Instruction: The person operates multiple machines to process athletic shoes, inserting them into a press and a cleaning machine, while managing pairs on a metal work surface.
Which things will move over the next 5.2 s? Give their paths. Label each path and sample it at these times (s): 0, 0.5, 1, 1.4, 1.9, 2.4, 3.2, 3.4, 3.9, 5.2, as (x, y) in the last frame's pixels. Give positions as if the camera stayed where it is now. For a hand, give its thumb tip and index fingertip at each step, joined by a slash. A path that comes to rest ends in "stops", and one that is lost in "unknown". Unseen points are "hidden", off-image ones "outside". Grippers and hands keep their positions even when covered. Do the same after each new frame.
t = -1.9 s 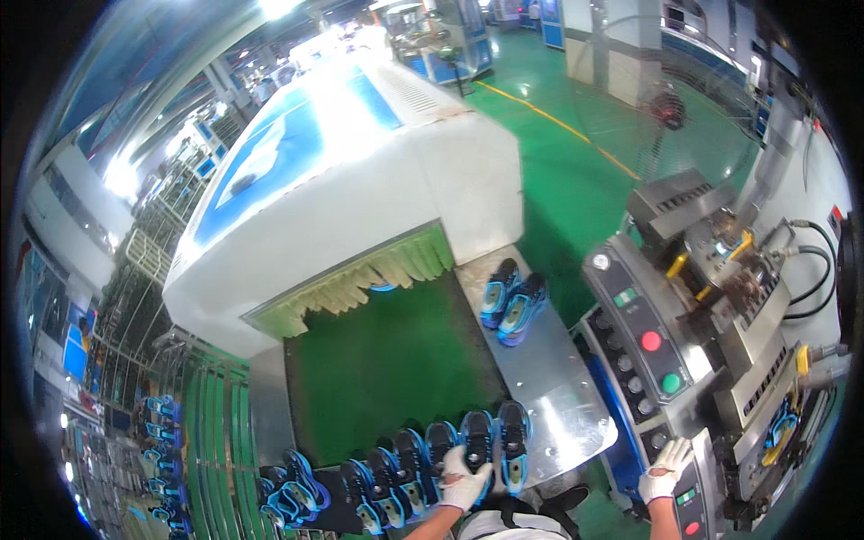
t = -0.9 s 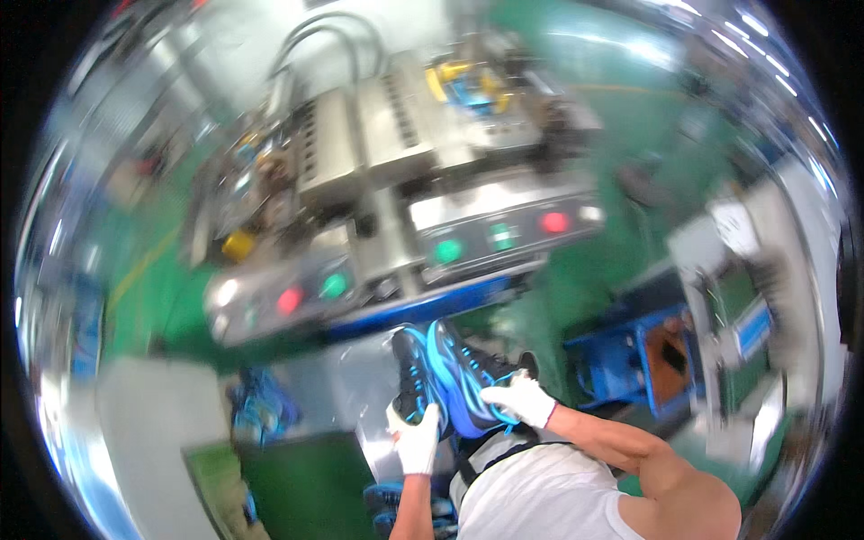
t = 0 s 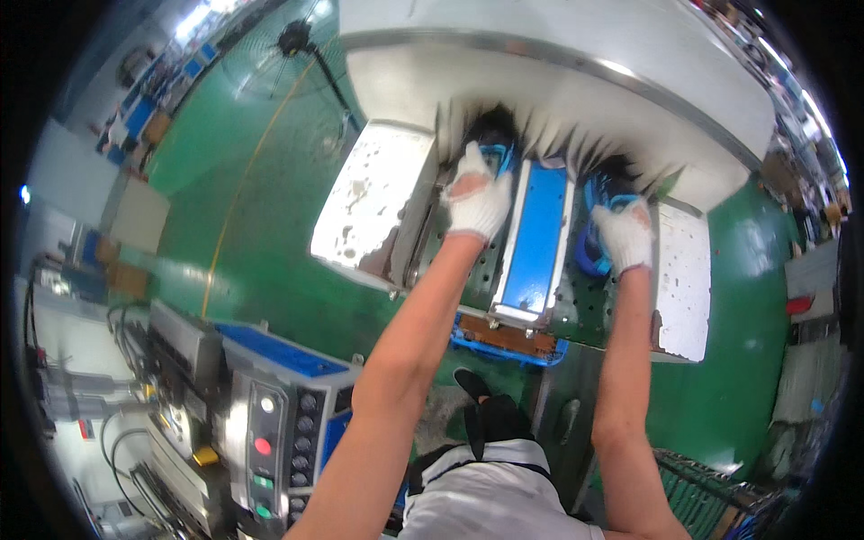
black and blue athletic shoe: (491, 151) (506, 196) hidden hidden hidden hidden hidden hidden hidden hidden
black and blue athletic shoe: outside outside outside outside outside outside outside (247, 538) (242, 524) outside
black and blue athletic shoe: (188, 508) (188, 508) (188, 508) (188, 508) (188, 508) (188, 508) (188, 508) (216, 523) (215, 531) outside
left hand: (504, 179)/(465, 148) (386, 496)/(382, 491) outside outside outside outside outside (218, 537)/outside outside outside
right hand: (596, 207)/(621, 204) (415, 432)/(395, 408) (385, 489)/(369, 469) outside/(364, 539) outside outside outside/(270, 539) (271, 529)/(266, 514) (266, 522)/(266, 509) outside

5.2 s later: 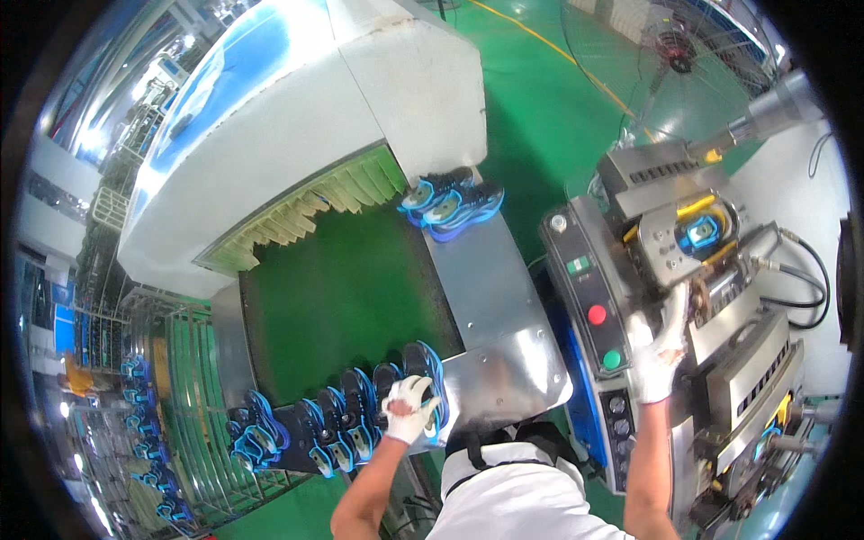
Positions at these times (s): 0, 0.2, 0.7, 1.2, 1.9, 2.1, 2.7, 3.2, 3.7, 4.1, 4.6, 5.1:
black and blue athletic shoe: (424, 385) (446, 388) (479, 392) (482, 391) (503, 409) (532, 450) outside outside hidden hidden hidden hidden
black and blue athletic shoe: (387, 389) (387, 389) (387, 389) (387, 389) (454, 387) (506, 414) outside outside hidden hidden hidden hidden
left hand: (438, 402)/(425, 384) (442, 368)/(435, 371) (467, 352)/(466, 357) (440, 436)/(426, 417) (456, 411)/(436, 385) (484, 444)/(477, 408) (560, 523)/(603, 498) outside (499, 288)/(503, 269) (316, 227)/(313, 217) (264, 157)/(258, 156) (251, 176)/(247, 178)
right hand: (638, 313)/(678, 281) (589, 367)/(622, 336) (530, 455)/(559, 420) (480, 435)/(509, 398) (498, 428)/(511, 423) (514, 468)/(514, 472) outside outside (584, 431)/(611, 421) (527, 301)/(556, 289) (538, 334)/(564, 328) (518, 310)/(534, 319)

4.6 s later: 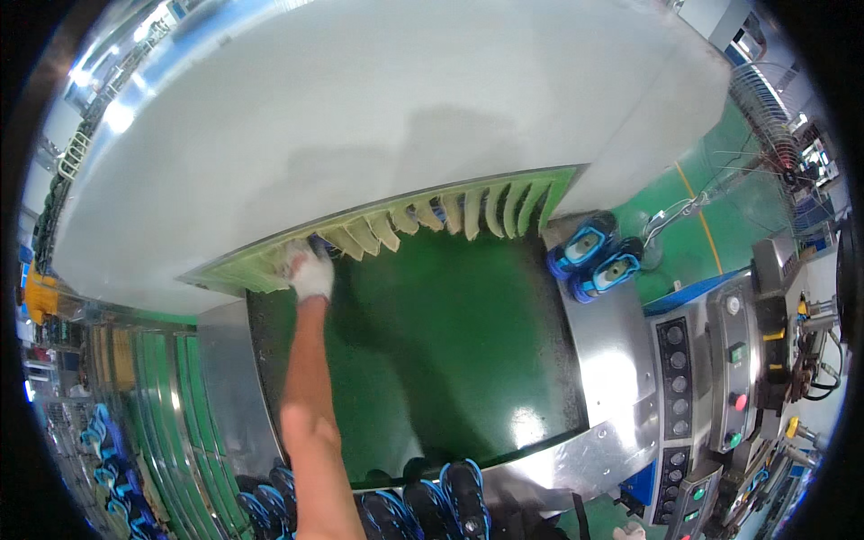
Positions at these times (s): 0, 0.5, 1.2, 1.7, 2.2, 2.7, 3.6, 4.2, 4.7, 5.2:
black and blue athletic shoe: (759, 489) (759, 489) (759, 489) (759, 489) (753, 463) (753, 486) (552, 433) (575, 442) (581, 431) (600, 478)
black and blue athletic shoe: (319, 247) (326, 248) (570, 476) outside outside (745, 524) (776, 471) stops
black and blue athletic shoe: (294, 536) (294, 536) (294, 536) (294, 536) (294, 536) (294, 536) (294, 536) (294, 536) (267, 512) (410, 476)
left hand: (330, 245)/(318, 235) (295, 251)/(287, 245) (568, 427)/(558, 441) (753, 519)/(767, 508) (749, 473)/(753, 451) (747, 500)/(753, 483) (567, 469)/(539, 456) (337, 538)/(319, 534) (297, 526)/(277, 524) (410, 502)/(371, 473)
right hand: (611, 535)/(625, 527) (614, 535)/(617, 535) (605, 532)/(624, 488) outside outside (735, 534)/(731, 531) (742, 467)/(755, 461) (625, 471)/(653, 444) (572, 456)/(589, 452) (607, 493)/(611, 482)

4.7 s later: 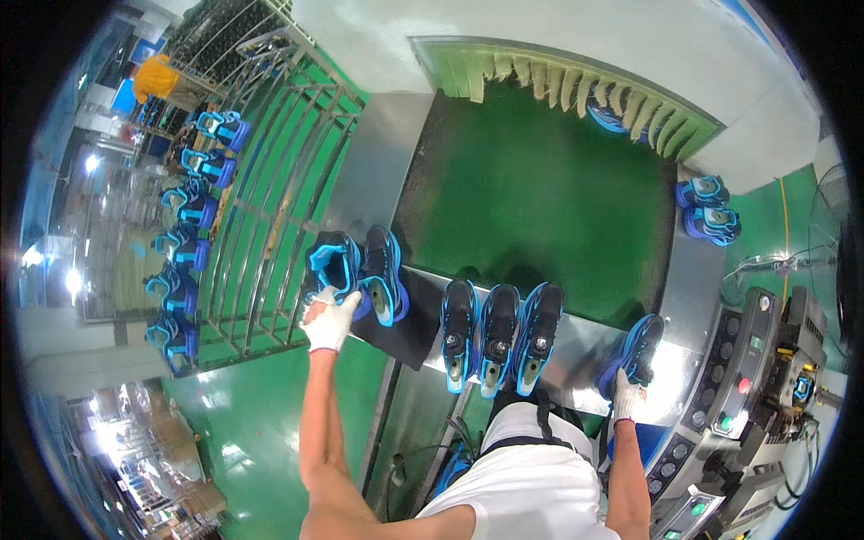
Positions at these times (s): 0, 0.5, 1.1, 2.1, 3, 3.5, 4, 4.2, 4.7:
black and blue athletic shoe: (635, 354) (640, 394) outside hidden hidden hidden hidden hidden hidden
black and blue athletic shoe: (337, 270) (538, 234) outside hidden hidden hidden hidden hidden hidden
black and blue athletic shoe: (609, 117) (609, 117) (609, 117) (609, 117) (611, 144) (656, 215) (731, 417) (751, 470) (733, 512)
left hand: (356, 298)/(332, 293) (531, 265)/(498, 237) (581, 533)/outside (608, 499)/(621, 487) (599, 126)/(592, 120) (626, 204)/(622, 198) (726, 434)/(735, 421) (773, 426)/(796, 415) (797, 374)/(811, 347)
right hand: (619, 371)/(629, 381) (640, 412)/(644, 406) outside outside (572, 521)/(580, 513) (637, 456)/(649, 450) (684, 427)/(689, 408) (710, 476)/(715, 455) (703, 528)/(709, 514)

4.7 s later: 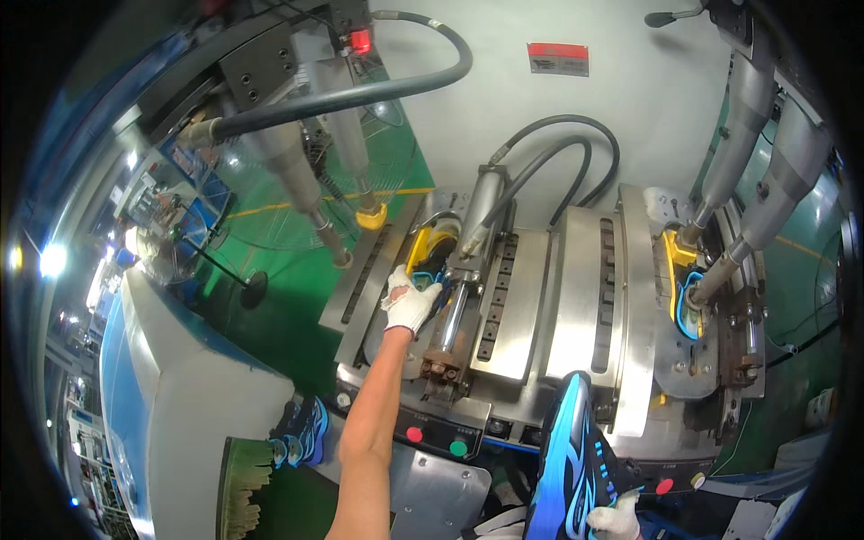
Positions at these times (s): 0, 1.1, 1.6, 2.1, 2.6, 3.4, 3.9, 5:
black and blue athletic shoe: (432, 277) (379, 527) outside outside outside stops
black and blue athletic shoe: (309, 432) (309, 432) (309, 432) (309, 432) (309, 432) (313, 427) (352, 435) (444, 492)
black and blue athletic shoe: (574, 466) (290, 333) (303, 477) stops
left hand: (434, 289)/(400, 268) outside outside outside outside outside outside unknown
right hand: (587, 509)/(594, 467) (440, 265)/(448, 257) (455, 234)/(461, 243) (486, 436)/(470, 414) outside/(410, 523) (295, 426)/(303, 426) (349, 446)/(350, 437) (449, 504)/(452, 490)

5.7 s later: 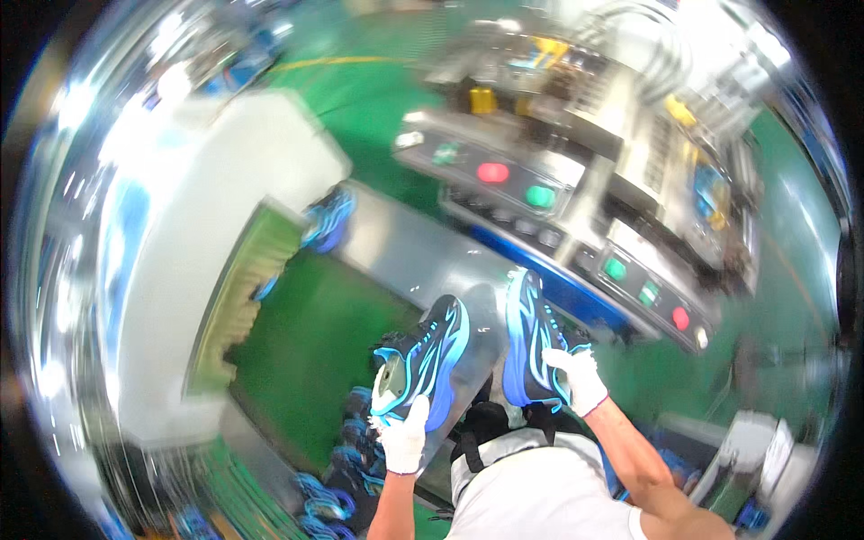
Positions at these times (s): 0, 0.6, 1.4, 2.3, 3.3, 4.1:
black and blue athletic shoe: (537, 340) outside hidden hidden hidden hidden
black and blue athletic shoe: (425, 362) (411, 489) outside hidden hidden hidden
black and blue athletic shoe: (266, 286) (266, 286) (266, 286) (266, 286) (200, 311) (278, 197)
left hand: (425, 397)/(385, 374) (390, 441)/(425, 380) (582, 530)/(623, 498) (220, 326)/(217, 321) (203, 315)/(194, 312) (210, 134)/(208, 104)
right hand: (546, 354)/(545, 339) outside outside (342, 316)/(361, 296) (282, 320)/(299, 296) (270, 240)/(291, 227)

